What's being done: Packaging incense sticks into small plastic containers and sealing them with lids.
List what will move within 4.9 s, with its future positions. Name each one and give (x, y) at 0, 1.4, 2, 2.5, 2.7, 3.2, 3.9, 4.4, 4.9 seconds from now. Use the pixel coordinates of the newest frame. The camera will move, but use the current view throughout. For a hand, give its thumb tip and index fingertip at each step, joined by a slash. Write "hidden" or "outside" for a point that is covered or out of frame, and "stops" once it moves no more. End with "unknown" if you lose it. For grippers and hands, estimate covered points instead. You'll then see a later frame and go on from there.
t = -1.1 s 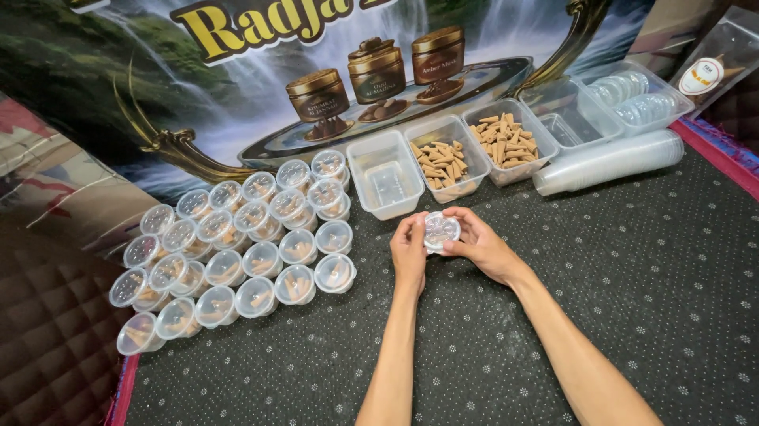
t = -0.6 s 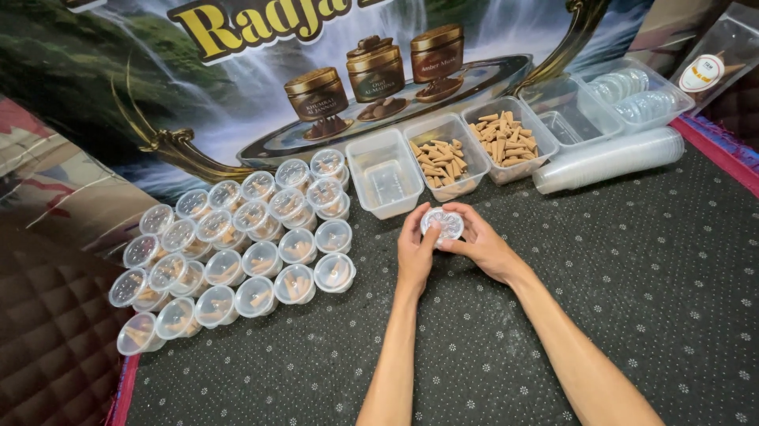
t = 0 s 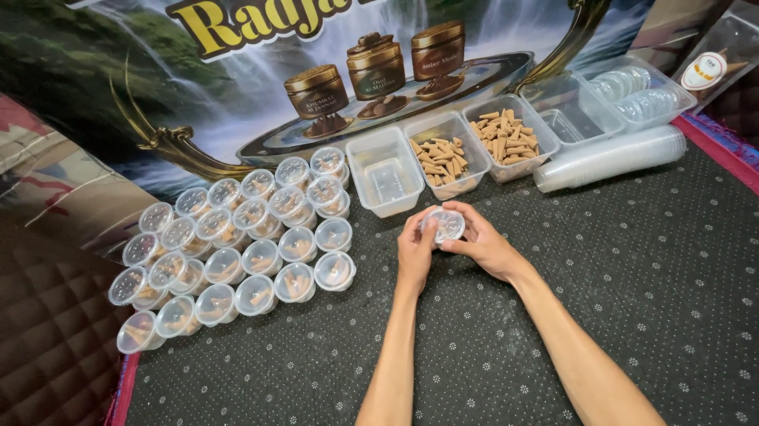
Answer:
right hand: (440, 247)/(443, 204) (444, 236)/(448, 209) (449, 230)/(451, 211) (440, 248)/(440, 208) (440, 246)/(442, 209) (441, 247)/(445, 214) (445, 237)/(447, 216) (440, 247)/(441, 209) (441, 238)/(447, 212)

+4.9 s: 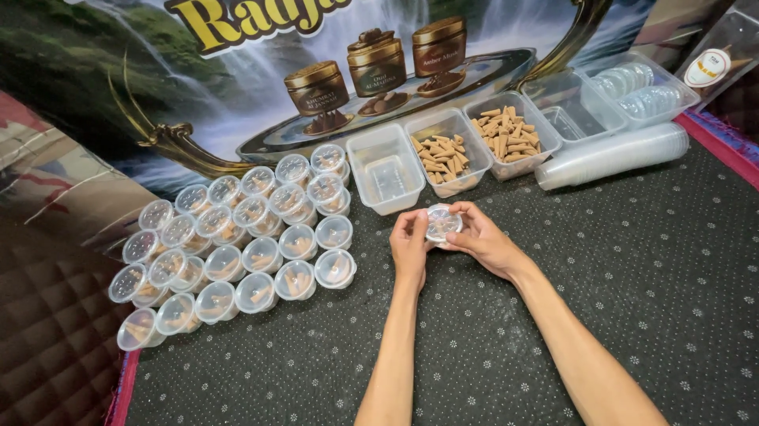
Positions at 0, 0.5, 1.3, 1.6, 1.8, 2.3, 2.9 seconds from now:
small clear lidded cup of incense cones: (442, 224) (444, 220) (443, 218) (376, 218) (292, 237) (206, 265) (201, 260)
left hand: (425, 211)/(427, 211) (438, 217)/(426, 199) (438, 213)/(429, 199) (381, 224)/(365, 204) (290, 241)/(272, 221) (211, 268)/(190, 264) (203, 274)/(194, 262)
right hand: (441, 236)/(447, 210) (441, 236)/(447, 204) (439, 238)/(445, 195) (380, 237)/(382, 193) (304, 249)/(311, 214) (225, 272)/(226, 243) (223, 274)/(224, 248)

